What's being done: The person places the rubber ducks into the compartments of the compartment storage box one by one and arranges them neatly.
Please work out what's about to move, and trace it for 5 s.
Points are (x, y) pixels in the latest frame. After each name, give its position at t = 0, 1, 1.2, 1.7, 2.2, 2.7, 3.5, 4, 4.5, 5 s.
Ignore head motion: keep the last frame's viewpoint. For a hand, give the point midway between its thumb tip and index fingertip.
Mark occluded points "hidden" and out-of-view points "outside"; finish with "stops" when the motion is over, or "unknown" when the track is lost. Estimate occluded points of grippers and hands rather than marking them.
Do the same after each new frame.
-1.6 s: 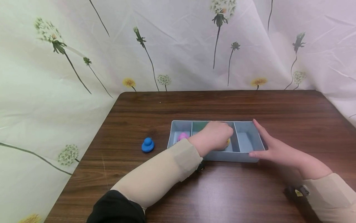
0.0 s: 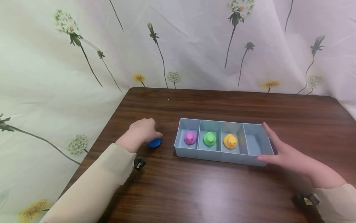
blue rubber duck: (155, 142) (162, 129) (164, 126) (172, 123) (177, 120) (186, 120) (197, 121) (210, 124) (223, 126) (232, 126)
left hand: (150, 136) (156, 129) (158, 127) (167, 124) (173, 121) (181, 121) (191, 121) (204, 123) (216, 126) (225, 127)

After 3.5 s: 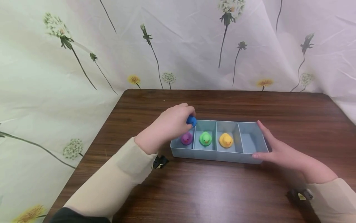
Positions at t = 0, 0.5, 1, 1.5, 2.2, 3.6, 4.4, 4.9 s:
blue rubber duck: (191, 121) (204, 124) (217, 125) (227, 126) (243, 130) (258, 134) (259, 135) (260, 136)
left hand: (186, 122) (198, 123) (211, 126) (220, 127) (236, 130) (251, 134) (250, 137) (249, 139)

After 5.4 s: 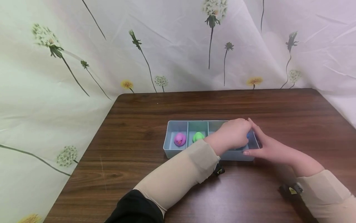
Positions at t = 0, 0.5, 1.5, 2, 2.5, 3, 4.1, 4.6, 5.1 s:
blue rubber duck: (249, 136) hidden hidden hidden hidden hidden hidden (239, 140) (239, 140)
left hand: (240, 136) (240, 137) (239, 139) (238, 140) (238, 140) (238, 140) (239, 138) (231, 121) (180, 102)

